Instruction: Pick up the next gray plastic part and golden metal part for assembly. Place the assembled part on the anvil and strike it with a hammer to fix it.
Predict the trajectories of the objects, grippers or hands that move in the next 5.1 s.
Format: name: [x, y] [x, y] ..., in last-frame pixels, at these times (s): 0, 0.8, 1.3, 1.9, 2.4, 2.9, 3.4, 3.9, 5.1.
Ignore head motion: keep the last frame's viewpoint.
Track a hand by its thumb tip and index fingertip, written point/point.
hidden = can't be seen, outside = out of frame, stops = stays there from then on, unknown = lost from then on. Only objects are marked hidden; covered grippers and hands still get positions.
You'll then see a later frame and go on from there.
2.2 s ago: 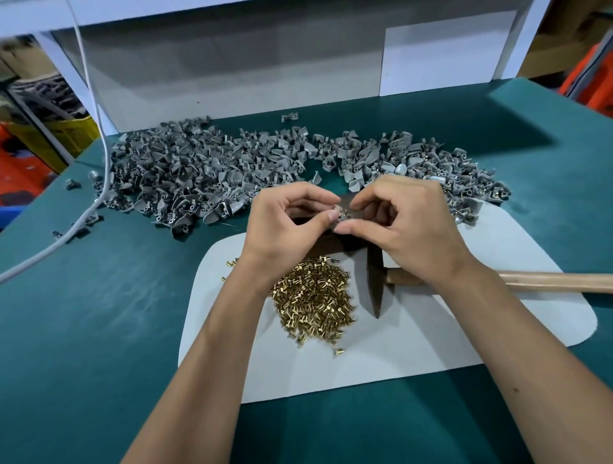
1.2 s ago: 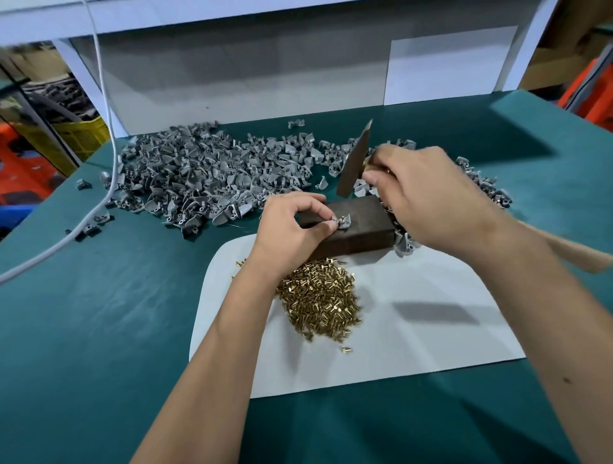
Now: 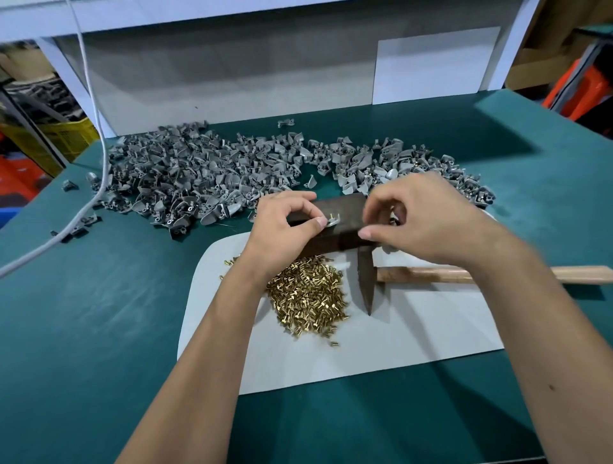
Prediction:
small gray plastic part: hidden hidden hidden [202, 197] [282, 189] [326, 201] [328, 204] [333, 212] [342, 198]
left hand: [322, 222]/[324, 223] [226, 201]/[231, 204] [204, 226]/[212, 220] [199, 201]/[203, 191] [290, 197]/[286, 177] [332, 219]/[326, 192] [334, 225]/[323, 201] [341, 230]/[335, 204] [343, 217]/[340, 196]
right hand: [358, 235]/[367, 227] [379, 184]/[399, 201] [243, 296]/[239, 275] [266, 282]/[260, 286] [336, 204]/[325, 201] [340, 202]/[335, 190] [338, 207]/[337, 188] [342, 213]/[341, 194] [355, 198]/[351, 199]

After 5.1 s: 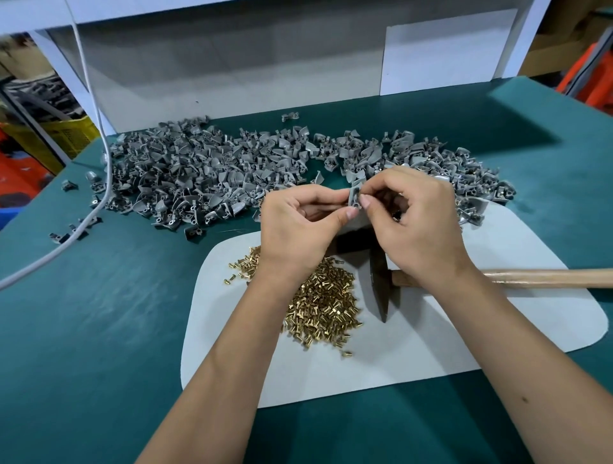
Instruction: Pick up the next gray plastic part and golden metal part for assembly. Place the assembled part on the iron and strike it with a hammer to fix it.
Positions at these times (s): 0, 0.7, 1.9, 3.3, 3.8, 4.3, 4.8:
wooden-handled hammer: [498, 278] [498, 278] [484, 222] [483, 238] [494, 218] [487, 236] [486, 283]
small gray plastic part: [353, 197] [355, 205] [343, 216] [344, 218] [344, 217] [348, 215] [350, 221]
left hand: [354, 217]/[351, 194] [354, 221]/[352, 203] [334, 218]/[332, 205] [334, 221]/[335, 216] [334, 221]/[334, 215] [336, 216]/[341, 214] [337, 218]/[342, 218]
right hand: [367, 197]/[363, 198] [363, 202]/[358, 203] [384, 193]/[394, 218] [360, 186]/[371, 200] [365, 154]/[376, 164] [384, 244]/[392, 243] [371, 244]/[383, 238]

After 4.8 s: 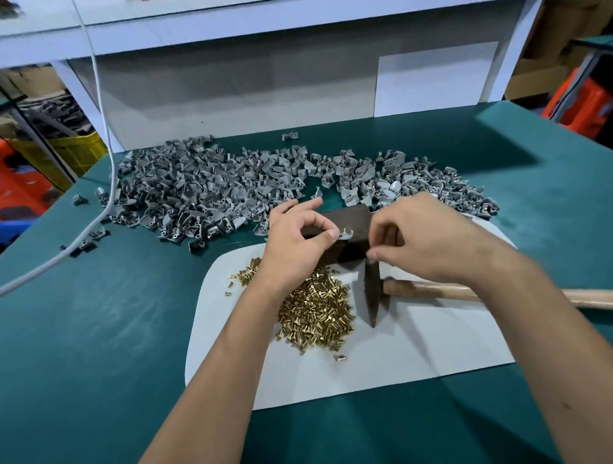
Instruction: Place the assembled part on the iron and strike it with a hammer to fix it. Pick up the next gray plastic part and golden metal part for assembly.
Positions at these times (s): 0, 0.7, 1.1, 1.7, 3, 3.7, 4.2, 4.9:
small gray plastic part: hidden hidden hidden [195, 226] [333, 219] [335, 220] [334, 223] [343, 207]
left hand: [333, 232]/[337, 232] [259, 206]/[263, 216] [213, 245]/[212, 232] [193, 242]/[203, 219] [328, 227]/[330, 210] [329, 235]/[332, 213] [329, 235]/[330, 215] [336, 223]/[334, 205]
right hand: [364, 256]/[374, 251] [378, 199]/[410, 219] [322, 233]/[329, 229] [250, 271]/[240, 276] [343, 223]/[347, 201] [348, 222]/[347, 207] [346, 222]/[350, 211] [354, 208]/[351, 208]

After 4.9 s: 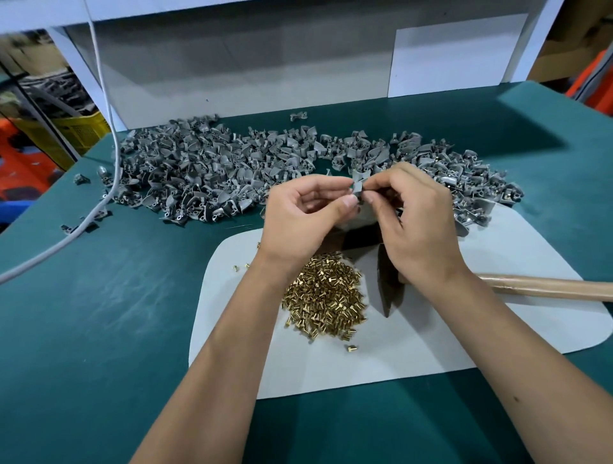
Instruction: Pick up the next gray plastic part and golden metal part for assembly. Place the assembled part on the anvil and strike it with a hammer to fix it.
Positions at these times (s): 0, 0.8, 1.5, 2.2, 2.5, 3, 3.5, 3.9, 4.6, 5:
wooden-handled hammer: [503, 284] [503, 284] [503, 284] [491, 254] [482, 215] [496, 198] [485, 212] [493, 201] [501, 259] [490, 270]
small gray plastic part: [357, 188] [358, 200] [344, 192] [347, 213] [349, 213] [350, 212] [349, 214] [348, 212] [356, 215] [360, 216]
left hand: [350, 205]/[347, 187] [356, 217]/[356, 203] [349, 205]/[339, 188] [337, 216]/[338, 208] [334, 217]/[336, 215] [334, 215]/[335, 215] [337, 216]/[337, 215] [337, 215]/[337, 214] [343, 218]/[347, 218] [345, 218]/[349, 219]
right hand: [370, 190]/[366, 190] [371, 200]/[369, 199] [372, 193]/[367, 205] [395, 250]/[395, 242] [374, 182]/[392, 203] [378, 151]/[385, 168] [363, 179]/[375, 193] [373, 151]/[388, 170] [409, 287]/[413, 272] [346, 230]/[351, 211]

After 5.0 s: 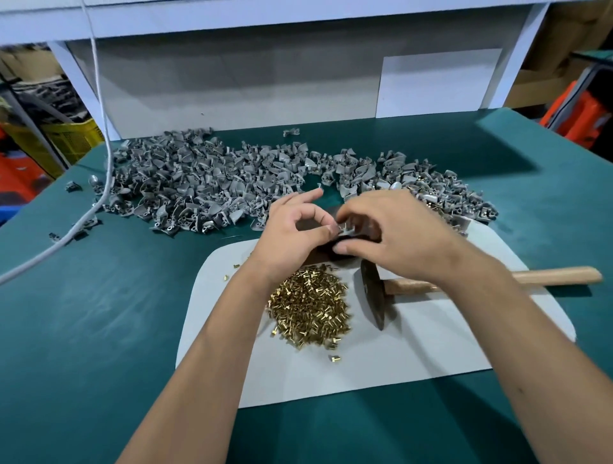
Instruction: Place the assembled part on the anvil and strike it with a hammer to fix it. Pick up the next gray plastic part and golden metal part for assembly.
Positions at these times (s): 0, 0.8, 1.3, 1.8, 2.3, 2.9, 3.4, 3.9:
small gray plastic part: hidden hidden hidden [243, 227] [290, 197] [303, 201] [334, 212] [336, 215]
left hand: [332, 231]/[335, 233] [223, 224]/[226, 200] [242, 244]/[252, 236] [245, 236]/[246, 219] [295, 202]/[288, 198] [296, 208]/[303, 191] [327, 219]/[331, 200] [334, 225]/[334, 210]
right hand: [332, 244]/[337, 226] [327, 226]/[341, 227] [223, 288]/[221, 285] [265, 281]/[255, 283] [357, 212]/[350, 205] [381, 203]/[374, 194] [343, 212]/[352, 194] [347, 218]/[352, 210]

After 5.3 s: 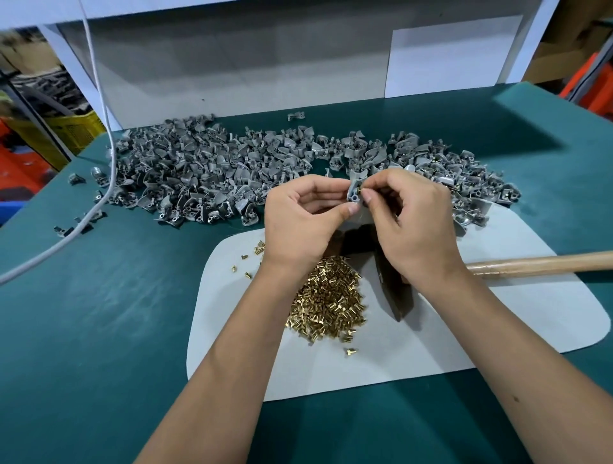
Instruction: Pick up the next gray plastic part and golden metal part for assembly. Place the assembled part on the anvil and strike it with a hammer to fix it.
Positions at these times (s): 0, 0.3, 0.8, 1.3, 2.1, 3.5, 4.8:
wooden-handled hammer: [493, 269] [493, 269] [493, 269] [498, 269] [487, 233] [495, 209] [500, 279]
small gray plastic part: [354, 191] [356, 195] [355, 200] [351, 214] [349, 217] [351, 213] [357, 212]
left hand: [358, 211]/[349, 187] [360, 215]/[352, 195] [358, 216]/[350, 198] [343, 215]/[344, 209] [341, 221]/[341, 216] [343, 219]/[345, 213] [343, 211]/[349, 209]
right hand: [369, 189]/[366, 188] [371, 193]/[367, 193] [364, 193]/[357, 199] [403, 290]/[403, 272] [366, 188]/[376, 202] [373, 152]/[380, 160] [352, 218]/[352, 206]

